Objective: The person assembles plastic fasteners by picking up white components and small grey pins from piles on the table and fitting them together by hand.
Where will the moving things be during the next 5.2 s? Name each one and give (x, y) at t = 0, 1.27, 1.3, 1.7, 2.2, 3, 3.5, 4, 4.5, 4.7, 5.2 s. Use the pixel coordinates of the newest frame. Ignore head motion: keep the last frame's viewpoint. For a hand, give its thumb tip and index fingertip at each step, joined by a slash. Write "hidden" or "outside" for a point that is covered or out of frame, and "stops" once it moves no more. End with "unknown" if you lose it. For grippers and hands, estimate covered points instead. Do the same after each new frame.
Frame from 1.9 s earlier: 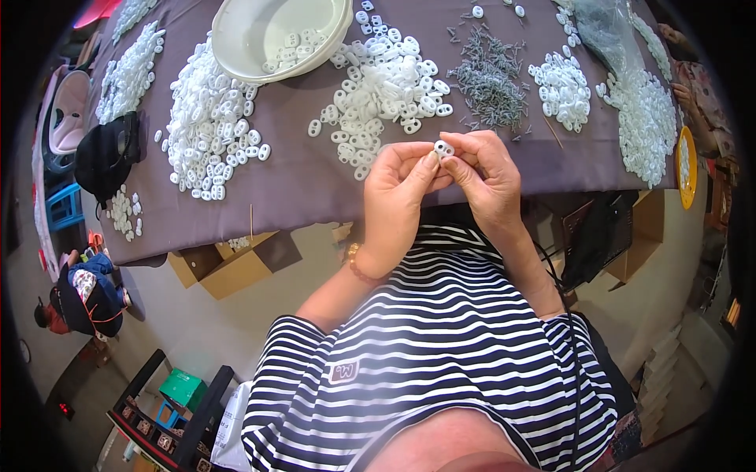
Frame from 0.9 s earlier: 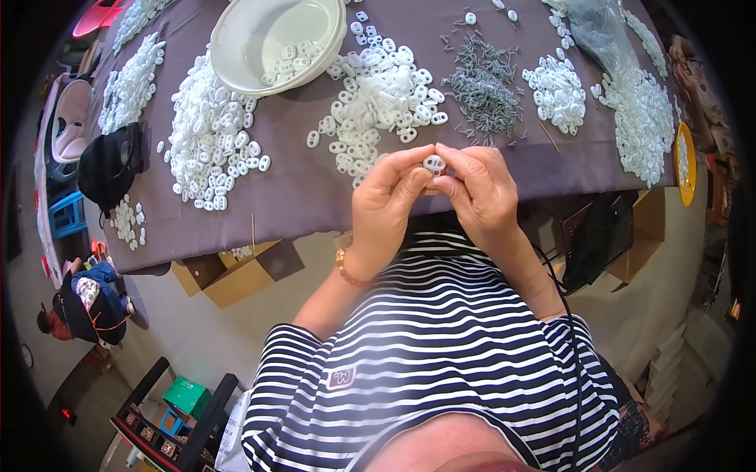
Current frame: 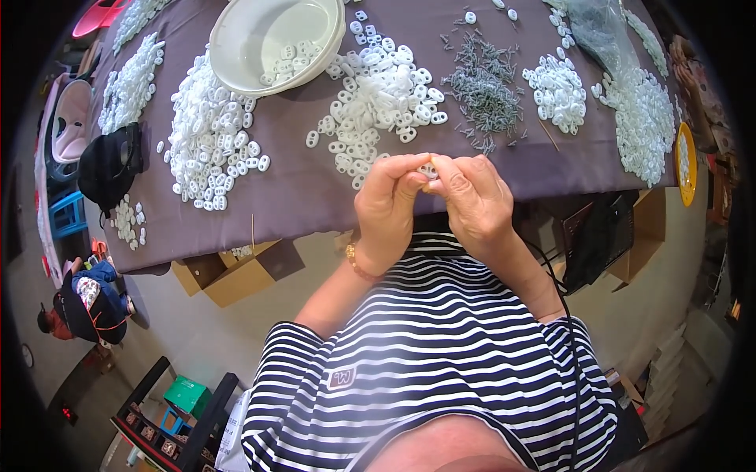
small white plastic insert: hidden hidden hidden hidden hidden (418, 179) (429, 175) stops
small grey metal pin: hidden hidden hidden hidden hidden hidden hidden (451, 164) (442, 170) (438, 172) (437, 173)
left hand: (422, 175)/(421, 159) (293, 95)/(283, 82) (308, 107)/(299, 94) (349, 175)/(339, 165) (343, 169)/(332, 165) (413, 182)/(408, 168) (424, 175)/(428, 164) (426, 178)/(430, 157) (422, 176)/(432, 166) (423, 170)/(434, 167) (423, 173)/(427, 166)
right hand: (437, 181)/(430, 155) (443, 181)/(436, 157) (443, 184)/(438, 158) (439, 186)/(430, 162) (476, 149)/(477, 131) (452, 137)/(458, 132) (454, 139)/(463, 133) (453, 159)/(457, 141) (450, 177)/(444, 164) stops

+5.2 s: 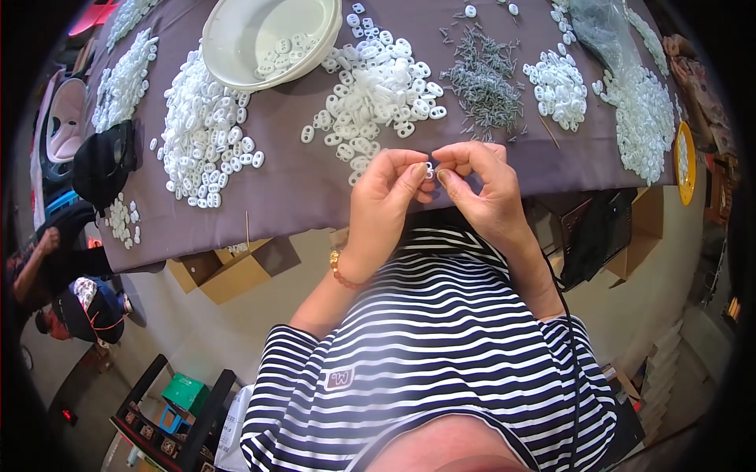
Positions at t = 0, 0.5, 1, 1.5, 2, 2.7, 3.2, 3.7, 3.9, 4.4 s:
small white plastic insert: (428, 170) (429, 171) (430, 172) (431, 173) (428, 171) (375, 158) (389, 167) (427, 172) stops
small grey metal pin: (435, 169) (434, 171) (434, 172) hidden hidden (461, 156) (461, 156) (461, 156) (461, 156) hidden
left hand: (420, 169)/(424, 161) (420, 169)/(423, 162) (423, 171)/(424, 166) (422, 170)/(424, 168) (421, 170)/(422, 165) (362, 158)/(366, 151) (375, 165)/(377, 159) (422, 169)/(420, 166) stops
right hand: (446, 174)/(439, 157) (444, 175)/(438, 157) (442, 174)/(439, 161) (439, 174)/(441, 174) (444, 170)/(446, 167) (443, 162)/(441, 156) (443, 161)/(448, 156) (480, 151)/(482, 143) (469, 163)/(471, 156) (458, 187)/(460, 181)

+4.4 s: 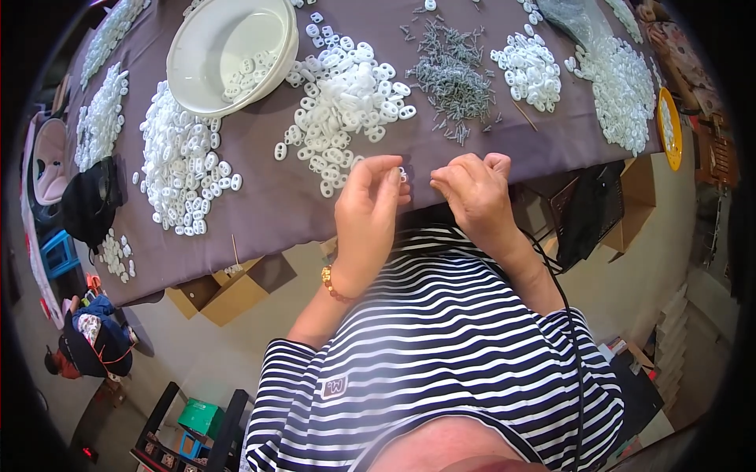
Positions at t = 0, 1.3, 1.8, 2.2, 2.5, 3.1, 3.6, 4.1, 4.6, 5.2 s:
small white plastic insert: (402, 175) (416, 178) (413, 174) (403, 169) (391, 165) (402, 169) (402, 168) (400, 165) (404, 169) (406, 173)
small grey metal pin: hidden (418, 181) (414, 177) (406, 171) (391, 165) (400, 165) hidden hidden hidden hidden
white oval two-hole fastener shell: (406, 112) (406, 112) (406, 112) (406, 112) (410, 112) (411, 150) (409, 150) (400, 154) (402, 158) (405, 161)
left hand: (394, 171)/(396, 162) (409, 180)/(410, 172) (405, 175)/(408, 166) (396, 174)/(398, 164) (380, 166)/(383, 156) (391, 167)/(393, 157) (393, 166)/(392, 159) (390, 161)/(392, 156) (392, 161)/(397, 143) (395, 169)/(399, 149)
right hand: (439, 185)/(439, 178) (425, 180)/(426, 166) (424, 175)/(428, 175) (426, 157)/(420, 149) (415, 118)/(417, 105) (422, 149)/(417, 150) (421, 149)/(417, 154) (414, 155)/(408, 157) (413, 166)/(413, 150) (415, 170)/(413, 159)

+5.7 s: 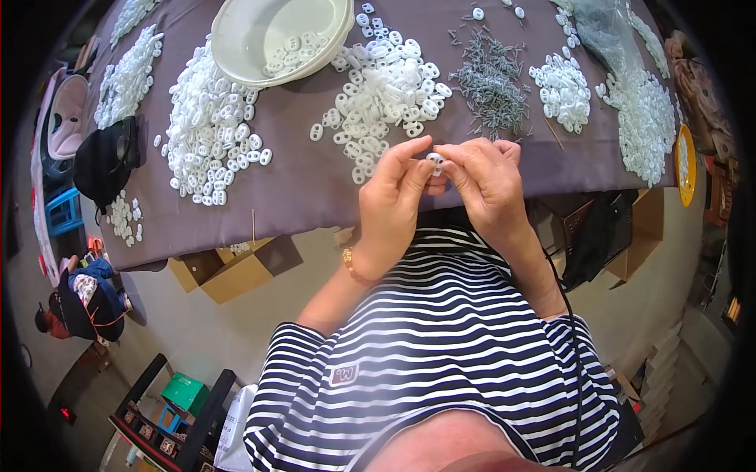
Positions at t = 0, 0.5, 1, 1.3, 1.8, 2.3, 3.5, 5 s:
white oval two-hole fastener shell: (435, 162) (439, 162) (436, 165) (436, 164) (432, 157) (433, 156) (393, 129) hidden
left hand: (427, 164)/(428, 144) (427, 169)/(433, 148) (426, 174)/(432, 151) (426, 172)/(428, 152) (425, 173)/(428, 143) (423, 166)/(427, 145) (385, 144)/(374, 122) (416, 155)/(416, 137)
right hand: (445, 171)/(442, 152) (443, 173)/(442, 150) (444, 174)/(442, 153) (442, 173)/(440, 154) (442, 168)/(439, 139) (439, 168)/(438, 140) (439, 166)/(441, 132) (447, 161)/(441, 142)

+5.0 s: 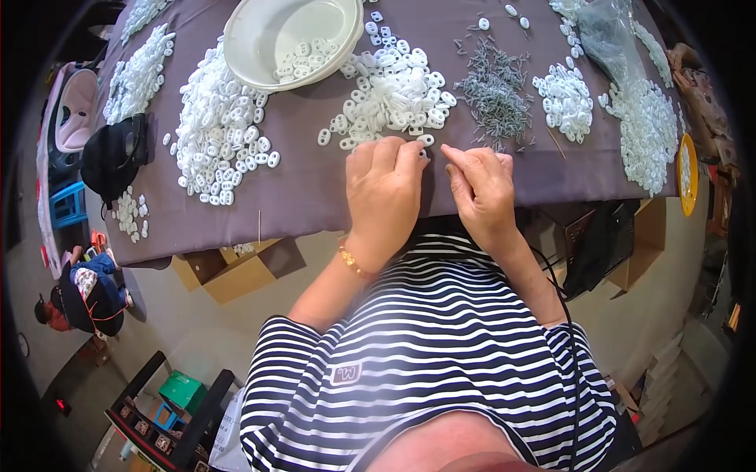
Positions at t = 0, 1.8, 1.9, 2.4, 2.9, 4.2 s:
small white plastic insert: (423, 153) hidden (437, 164) stops
left hand: (421, 162)/(421, 144) (438, 171)/(444, 156) (435, 170)/(441, 151) (437, 170)/(435, 156) (429, 162)/(430, 154) (428, 164)/(434, 159)
right hand: (451, 168)/(445, 149) (478, 131)/(463, 109) (487, 148)/(464, 123) (483, 140)/(472, 118) (457, 128)/(458, 116) (457, 164)/(462, 160)

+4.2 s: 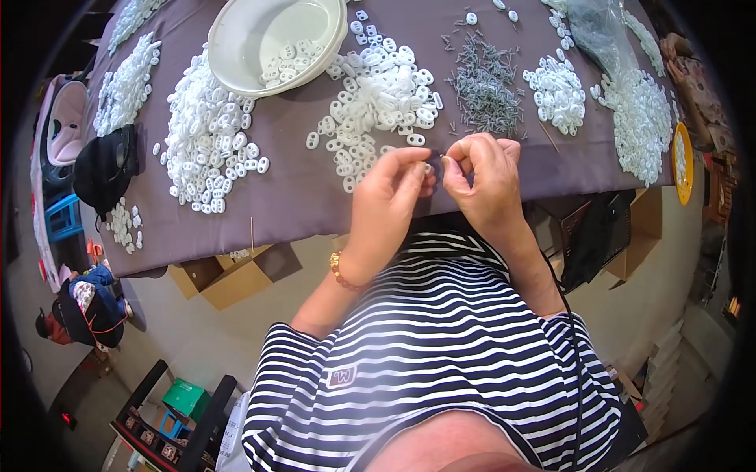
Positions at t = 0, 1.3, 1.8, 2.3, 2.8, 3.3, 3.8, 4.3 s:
small grey metal pin: (442, 156) (444, 164) (440, 168) stops
right hand: (448, 162)/(454, 158) (449, 171)/(445, 155) (446, 175)/(443, 155) (442, 176)/(440, 159) (439, 174)/(441, 168) (440, 173)/(433, 160) (445, 170)/(442, 143) (443, 173)/(440, 151)

